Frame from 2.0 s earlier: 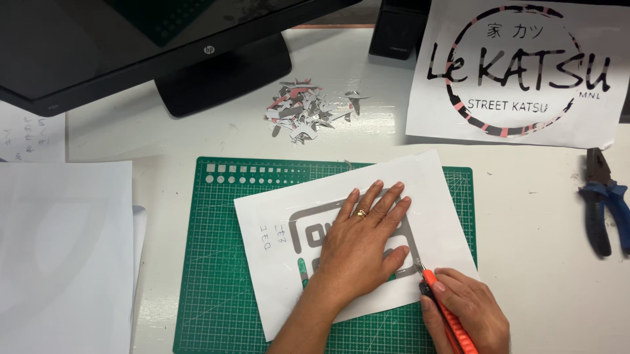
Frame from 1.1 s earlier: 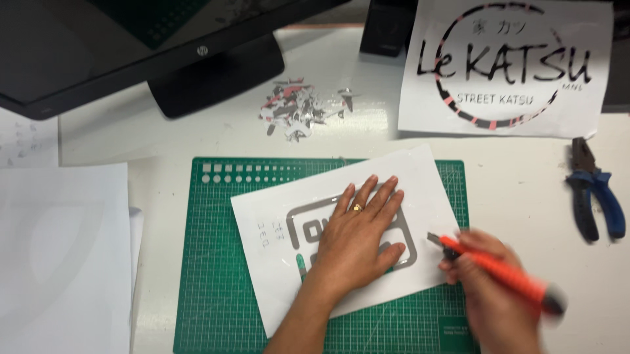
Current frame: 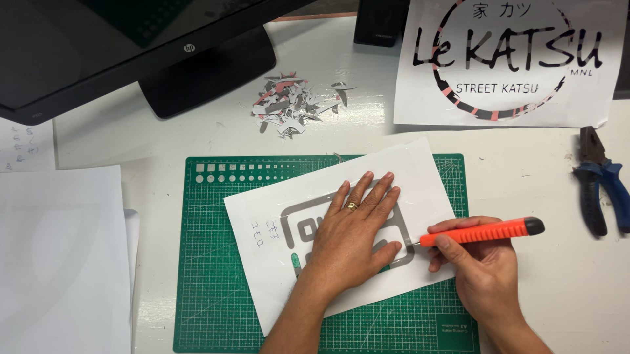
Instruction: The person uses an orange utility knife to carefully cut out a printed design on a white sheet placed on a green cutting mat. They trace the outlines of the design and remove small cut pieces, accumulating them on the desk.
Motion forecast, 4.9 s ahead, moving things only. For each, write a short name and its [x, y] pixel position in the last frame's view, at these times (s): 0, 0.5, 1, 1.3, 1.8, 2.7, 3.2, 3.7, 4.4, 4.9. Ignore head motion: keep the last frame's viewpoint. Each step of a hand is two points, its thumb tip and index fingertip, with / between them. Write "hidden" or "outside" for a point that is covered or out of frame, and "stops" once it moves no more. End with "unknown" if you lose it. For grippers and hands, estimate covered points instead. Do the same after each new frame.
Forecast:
orange utility knife: [478, 233] [480, 227] [472, 247] [465, 245] [463, 240] [467, 217] [479, 258] [475, 255] [448, 283] [428, 297]
left hand: [397, 249]/[395, 190] [399, 248]/[396, 188] [389, 244]/[391, 195] [388, 244]/[392, 194] [388, 254]/[389, 189] [388, 256]/[392, 193] [395, 237]/[393, 200] [395, 236]/[390, 201] [396, 230]/[389, 198] [393, 229]/[387, 197]
right hand: [445, 238]/[450, 227] [448, 230]/[445, 225] [443, 255]/[450, 236] [435, 254]/[441, 238] [432, 251]/[441, 236] [445, 227]/[453, 207] [446, 242]/[447, 233] [441, 241]/[442, 230] [421, 264]/[429, 251] [406, 276]/[421, 262]

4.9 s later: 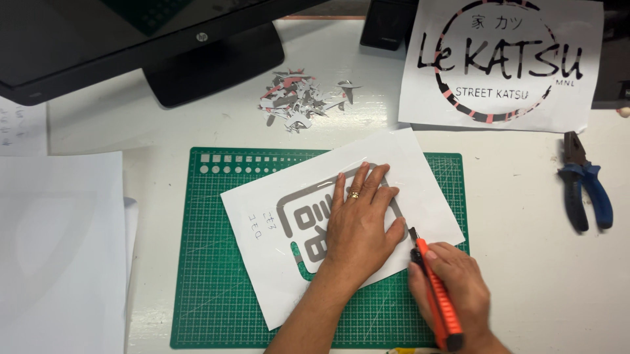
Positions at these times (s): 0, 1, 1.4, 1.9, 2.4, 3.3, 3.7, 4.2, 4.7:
orange utility knife: [435, 287] [404, 291] [406, 296] [466, 275] [465, 274] [462, 268] [463, 269] [472, 165] [453, 172]
white sheet with gray kanji design: [341, 225] [341, 225] [341, 225] [341, 225] [341, 225] [341, 225] [341, 225] [353, 209] [350, 211]
left hand: [400, 223]/[394, 193] [397, 220]/[394, 193] [400, 222]/[394, 193] [396, 258]/[406, 221] [401, 255]/[404, 229] [405, 214]/[419, 208] [320, 149]/[299, 115] [373, 269]/[358, 224] [418, 272]/[395, 222]
right hand: [412, 269]/[428, 254] [385, 268]/[420, 262] [379, 275]/[417, 265] [434, 250]/[450, 244] [431, 250]/[441, 244] [440, 243]/[460, 230] [447, 244]/[459, 234] [459, 173]/[448, 163] [432, 180]/[444, 161]

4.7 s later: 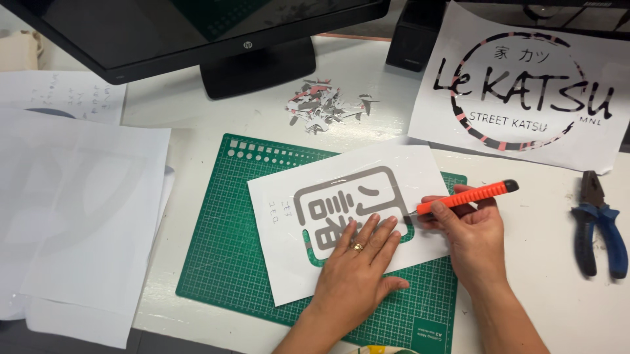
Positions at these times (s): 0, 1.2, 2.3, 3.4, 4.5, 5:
orange utility knife: [463, 199] [473, 193] [421, 279] [454, 210] [454, 211] [460, 209]
white sheet with gray kanji design: [354, 218] [356, 219] [359, 230] stops
left hand: [408, 287]/[395, 235] [408, 288]/[397, 235] [387, 214]/[385, 206] [385, 215]/[385, 206] [387, 218]/[386, 212] [389, 218]/[388, 211]
right hand: [439, 202]/[456, 186] [448, 194]/[443, 196] [399, 252]/[409, 248] [424, 211]/[422, 208] [424, 214]/[425, 208] [434, 208]/[447, 200]

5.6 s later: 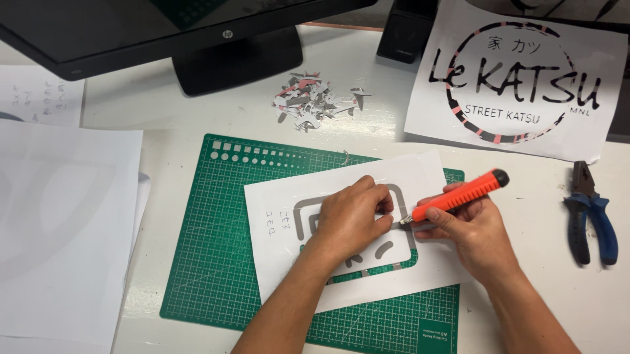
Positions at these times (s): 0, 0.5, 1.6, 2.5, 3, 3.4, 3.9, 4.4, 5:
orange utility knife: [456, 197] [439, 173] [422, 158] [458, 187] [463, 185] [468, 238] [447, 250] [445, 272] [453, 292]
left hand: [387, 219]/[385, 213] [390, 226]/[386, 213] [390, 233]/[387, 206] [394, 232]/[390, 203] [394, 232]/[390, 203] [402, 210]/[390, 200] stops
right hand: [433, 206]/[443, 189] [422, 198]/[428, 168] [415, 180]/[414, 153] [433, 191]/[455, 187] [439, 188]/[463, 186] [438, 214]/[435, 208] [419, 226]/[426, 215] [420, 256]/[428, 233] [428, 275]/[435, 252]

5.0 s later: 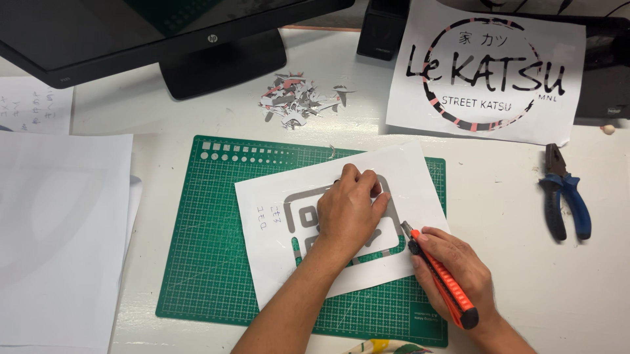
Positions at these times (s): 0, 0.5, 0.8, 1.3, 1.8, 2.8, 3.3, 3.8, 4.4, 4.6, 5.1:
orange utility knife: [441, 275] [458, 203] [441, 206] [437, 204] [442, 200] [444, 242] [443, 248] [421, 270] [452, 252] [447, 244] [445, 241]
left hand: [387, 198]/[374, 193] [367, 214]/[376, 191] [368, 214]/[375, 193] [376, 213]/[374, 193] [377, 213]/[374, 194] [381, 218]/[373, 194] [380, 214]/[371, 191] [381, 215]/[371, 189] [380, 218]/[378, 192] [381, 222]/[385, 189] [385, 224]/[390, 197]
right hand: [416, 261]/[422, 238] [441, 209]/[438, 194] [420, 202]/[421, 199] [413, 201]/[417, 197] [417, 198]/[411, 201] [414, 234]/[415, 221] [413, 233]/[413, 217] [397, 250]/[404, 230] [427, 232]/[429, 219] [422, 226]/[424, 214] [421, 223]/[420, 215]

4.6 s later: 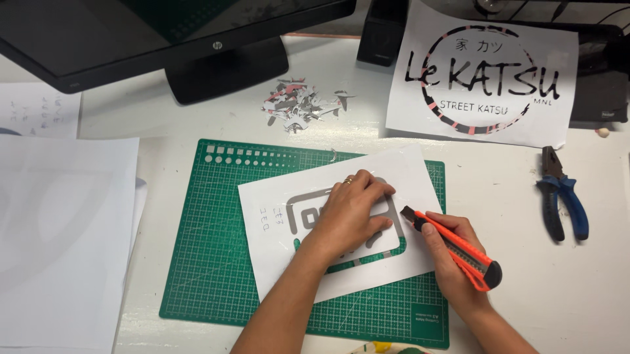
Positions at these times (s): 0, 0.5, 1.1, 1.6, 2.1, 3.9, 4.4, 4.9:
orange utility knife: [454, 248] [453, 244] [475, 228] [440, 166] [451, 163] [431, 148] [438, 153] [434, 153]
small branched gray paper piece: [391, 214] [391, 214] [399, 218] [407, 215] hidden hidden hidden hidden
left hand: [388, 226]/[391, 193] [392, 227]/[396, 201] [398, 222]/[398, 218] [410, 217]/[407, 211] [299, 132]/[268, 113] unknown
right hand: [429, 229]/[430, 218] [428, 226]/[427, 218] [453, 203]/[452, 199] [426, 143]/[422, 139] [440, 140]/[431, 138] [418, 125]/[411, 127] [426, 132]/[420, 130] [423, 127]/[417, 126]

